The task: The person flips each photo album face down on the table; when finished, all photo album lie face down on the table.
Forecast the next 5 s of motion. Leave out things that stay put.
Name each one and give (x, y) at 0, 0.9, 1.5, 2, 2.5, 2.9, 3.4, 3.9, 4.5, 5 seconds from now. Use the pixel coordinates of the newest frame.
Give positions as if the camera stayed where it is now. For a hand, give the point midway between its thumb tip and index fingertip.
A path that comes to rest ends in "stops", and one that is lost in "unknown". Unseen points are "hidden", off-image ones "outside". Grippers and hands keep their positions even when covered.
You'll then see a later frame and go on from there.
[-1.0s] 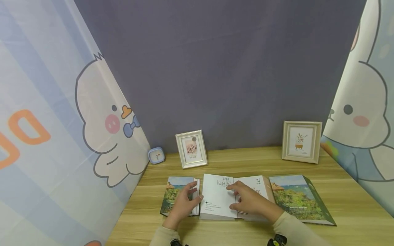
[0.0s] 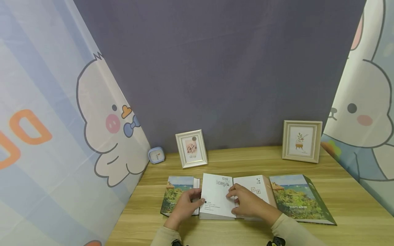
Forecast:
small white photo album: (218, 195) (217, 193) (214, 193) (212, 191) (211, 191) (210, 190) (211, 189) (212, 188) (213, 188) (218, 188)
left hand: (203, 198) (201, 192) (199, 192) (198, 190) (200, 191) (199, 190) (202, 193) (202, 194) (205, 194) (211, 198)
right hand: (230, 211) (227, 208) (221, 207) (219, 207) (218, 203) (217, 199) (217, 194) (218, 191) (220, 189) (225, 188)

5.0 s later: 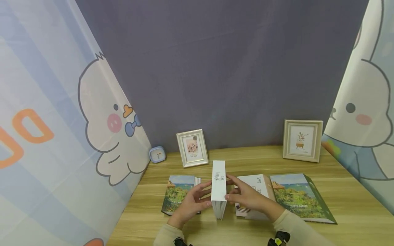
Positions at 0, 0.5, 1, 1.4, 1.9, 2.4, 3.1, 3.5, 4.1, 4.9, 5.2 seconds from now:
left hand: (211, 197) (216, 199) (219, 201) (219, 202) (220, 203) (219, 204) (217, 206) (217, 207) (217, 206) (182, 187) (169, 186)
right hand: (226, 187) (232, 188) (237, 190) (237, 190) (236, 192) (236, 197) (232, 200) (232, 201) (232, 200) (218, 190) (210, 191)

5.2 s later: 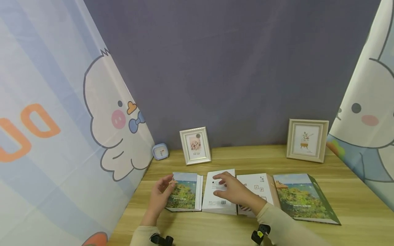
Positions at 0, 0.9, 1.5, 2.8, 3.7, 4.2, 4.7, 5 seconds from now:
left hand: (172, 183) (163, 189) (168, 192) (166, 190) (165, 186) (168, 186) (173, 190) (175, 190)
right hand: (212, 189) (195, 195) (192, 203) (188, 208) (186, 207) (185, 200) (184, 194) (184, 190)

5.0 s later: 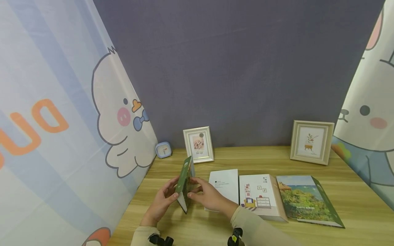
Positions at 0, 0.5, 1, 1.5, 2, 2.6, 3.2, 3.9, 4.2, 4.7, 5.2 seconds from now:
left hand: (177, 188) (180, 190) (183, 191) (184, 194) (185, 198) (183, 199) stops
right hand: (187, 189) (190, 182) (195, 182) (198, 184) (199, 188) (199, 192) (197, 197) (196, 200) stops

